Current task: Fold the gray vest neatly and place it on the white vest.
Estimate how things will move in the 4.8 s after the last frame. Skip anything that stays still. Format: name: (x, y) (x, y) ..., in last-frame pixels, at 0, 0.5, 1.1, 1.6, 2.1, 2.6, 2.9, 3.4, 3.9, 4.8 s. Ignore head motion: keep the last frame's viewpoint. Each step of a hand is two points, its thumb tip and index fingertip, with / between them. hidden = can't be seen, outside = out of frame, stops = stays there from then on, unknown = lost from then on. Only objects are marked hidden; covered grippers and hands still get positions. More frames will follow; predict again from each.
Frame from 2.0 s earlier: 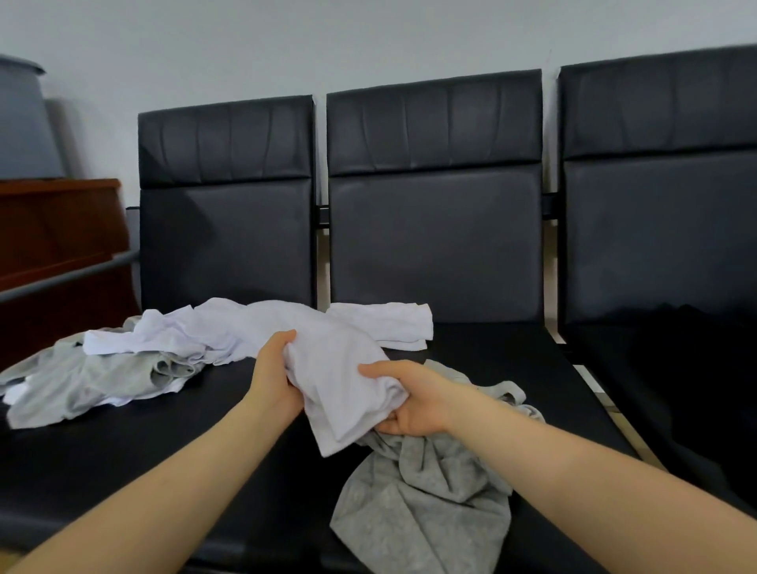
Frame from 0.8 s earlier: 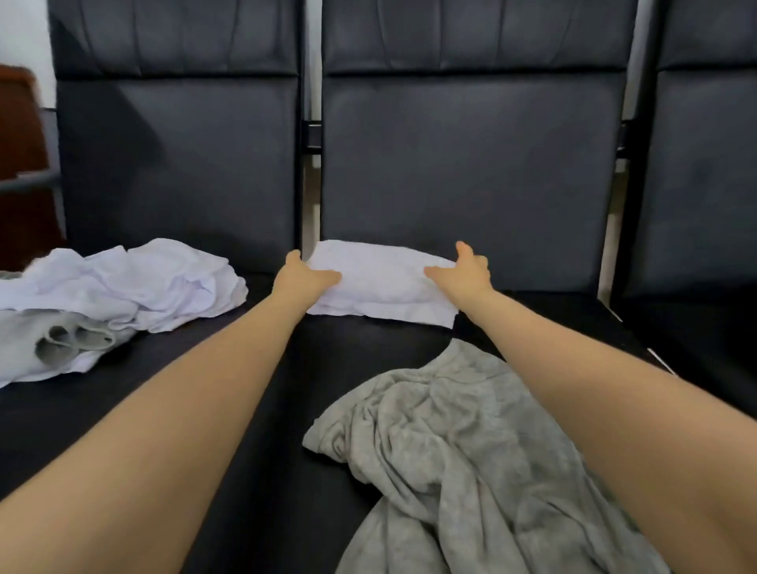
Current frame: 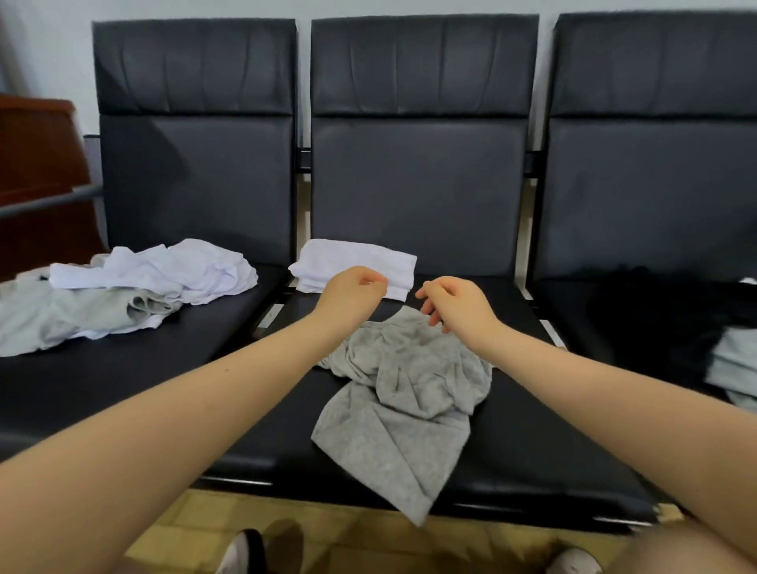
gray vest: (400, 396) (402, 397) (391, 381) (385, 382) (375, 361) (346, 349) (359, 341) (396, 357) (371, 339) (383, 377)
left hand: (379, 282)/(388, 280) (422, 392)/(415, 356) (343, 282)/(352, 308) (422, 319)/(410, 300) (368, 271)/(379, 281) (289, 290)/(293, 313) (311, 284)/(309, 294) (424, 307)/(425, 310) (470, 337)/(459, 349) (421, 328)/(419, 338)
right hand: (429, 283)/(418, 299) (456, 335)/(476, 355) (471, 317)/(484, 350) (484, 301)/(465, 307) (464, 357)/(470, 356) (498, 288)/(494, 288) (491, 246)/(500, 260) (487, 298)/(482, 299) (513, 370)/(533, 380) (479, 335)/(477, 349)

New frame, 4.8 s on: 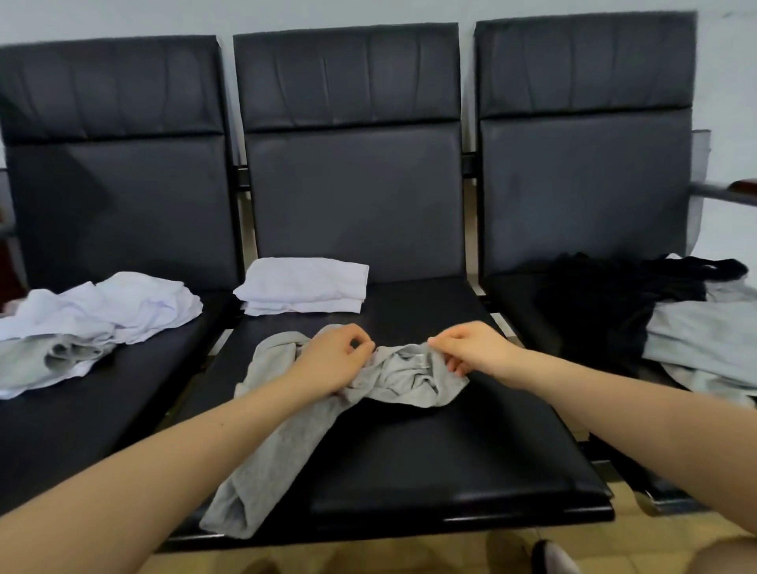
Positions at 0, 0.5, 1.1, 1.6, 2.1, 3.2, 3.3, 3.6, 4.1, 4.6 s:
gray vest: (337, 396) (345, 404) (346, 379) (358, 374) (338, 220) (371, 395) (370, 397) (353, 347) (360, 384) (364, 424)
left hand: (370, 340)/(369, 351) (375, 345)/(350, 371) (330, 313)/(324, 324) (327, 306)/(333, 320) (242, 7)/(250, 5) unknown
right hand: (429, 340)/(429, 355) (423, 376)/(442, 379) (465, 317)/(458, 329) (456, 317)/(446, 327) (434, 38)/(441, 28) (422, 220)/(420, 226) (411, 249)/(406, 252) (399, 206)/(391, 213) (395, 268)/(404, 261) (448, 333)/(462, 334)

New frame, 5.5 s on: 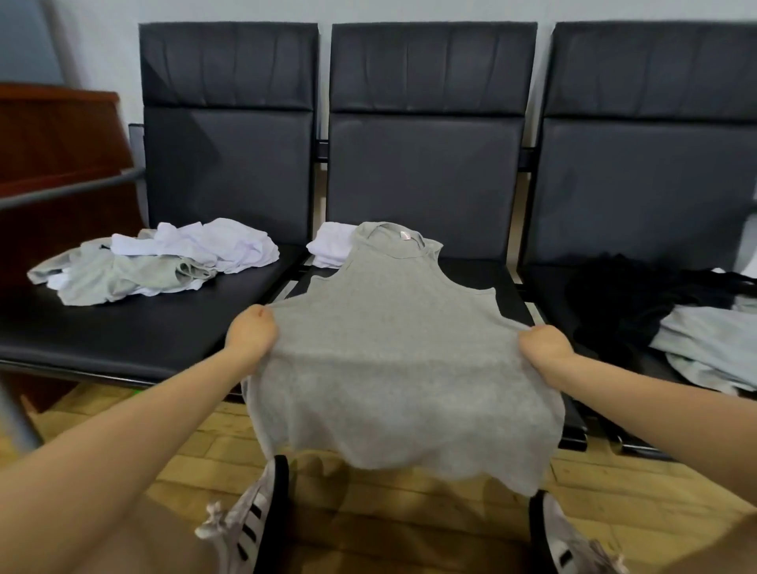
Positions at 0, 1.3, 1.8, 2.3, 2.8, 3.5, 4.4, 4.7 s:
gray vest: (400, 355) (396, 355) (396, 322) (400, 323) (410, 368) (407, 381) (399, 375) (404, 371)
left hand: (260, 313)/(264, 322) (330, 275)/(332, 282) (371, 230)/(366, 239) (369, 191)/(369, 202) (371, 250)/(370, 253) (355, 298)/(354, 292) (351, 271)/(348, 259) (368, 270)/(367, 260)
right hand: (527, 339)/(526, 346) (443, 287)/(450, 295) (426, 250)/(436, 261) (442, 217)/(446, 219) (450, 280)/(450, 280) (444, 294)/(444, 287) (438, 270)/(444, 261) (441, 268)/(440, 267)

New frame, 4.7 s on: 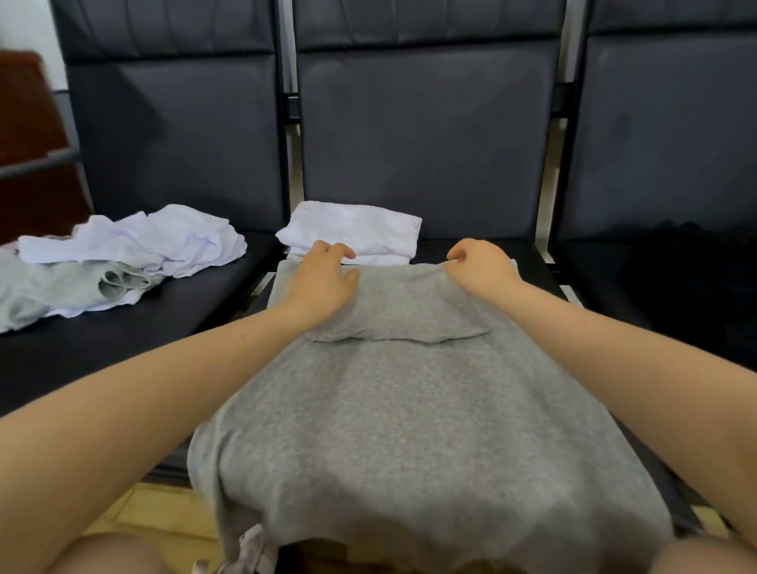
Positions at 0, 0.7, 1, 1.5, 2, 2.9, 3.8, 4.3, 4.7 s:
gray vest: (408, 402) (408, 409) (402, 396) (388, 380) (380, 374) (407, 349) (402, 334) (421, 339) (405, 373)
left hand: (353, 268)/(351, 253) (363, 494)/(373, 454) (360, 403)/(352, 401) (362, 401)/(350, 386) (426, 513)/(422, 457) (366, 299)/(368, 328) (281, 342)/(290, 338) (289, 331)/(282, 350) (302, 340)/(324, 347)
right hand: (453, 259)/(451, 256) (463, 522)/(454, 457) (445, 423)/(451, 421) (429, 441)/(445, 412) (471, 460)/(440, 417) (446, 317)/(493, 328) (507, 258)/(515, 285) (570, 258)/(575, 291) (510, 361)/(529, 401)

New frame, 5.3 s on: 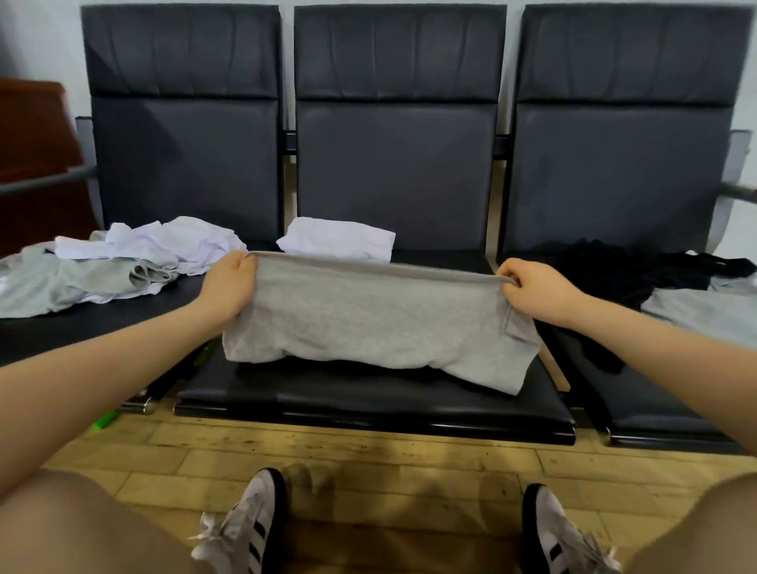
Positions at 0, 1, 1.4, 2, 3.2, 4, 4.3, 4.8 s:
gray vest: (381, 317) (380, 315) (380, 314) (381, 317) (384, 302) (377, 312) (355, 310) (366, 312)
left hand: (248, 253)/(256, 270) (276, 257)/(274, 277) (291, 252)/(289, 260) (294, 272)/(289, 262) (397, 338)/(393, 341) (353, 309)/(346, 301) (316, 286)/(322, 281) (358, 293)/(339, 308)
right hand: (506, 281)/(498, 284) (470, 264)/(469, 271) (469, 258)/(465, 261) (504, 275)/(498, 280) (506, 312)/(513, 317) (461, 283)/(471, 284) (400, 271)/(403, 276) (413, 283)/(426, 294)

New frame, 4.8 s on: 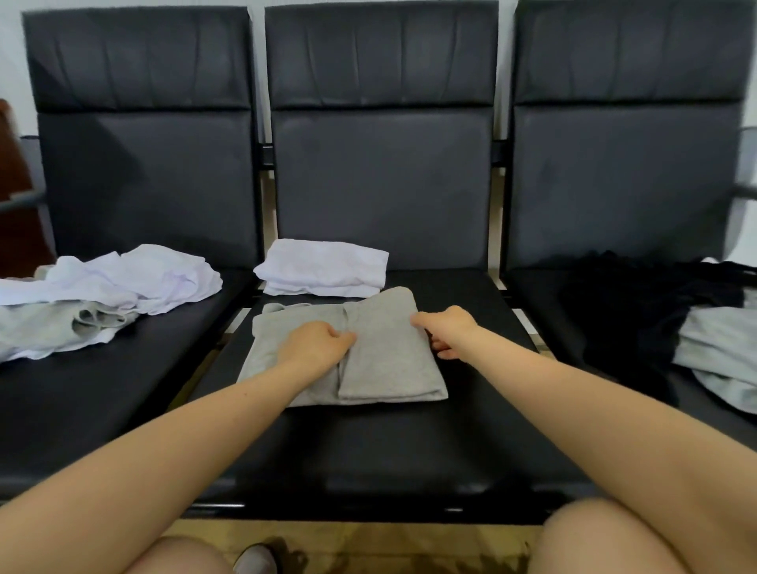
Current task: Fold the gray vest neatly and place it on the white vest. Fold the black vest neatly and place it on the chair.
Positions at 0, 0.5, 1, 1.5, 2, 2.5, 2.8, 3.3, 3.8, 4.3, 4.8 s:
gray vest: (361, 353) (405, 360) (393, 358) (367, 357) (406, 340) (383, 329) (348, 316) (352, 314) (337, 238) (321, 247) (330, 247)
left hand: (350, 330)/(328, 351) (377, 338)/(376, 351) (337, 314)/(346, 332) (336, 332)/(333, 351) (348, 316)/(348, 345) (344, 277)/(363, 286) (312, 268)/(320, 278) (318, 283)/(319, 297) (292, 228)/(292, 234) (298, 259)/(276, 259) (433, 265)/(446, 278)
right hand: (414, 315)/(429, 327) (444, 325)/(454, 327) (427, 285)/(443, 295) (396, 322)/(410, 331) (402, 304)/(396, 301) (395, 299)/(373, 291) (366, 342)/(366, 347) (386, 311)/(386, 314) (386, 232)/(380, 220) (360, 263)/(363, 261) (468, 293)/(460, 306)

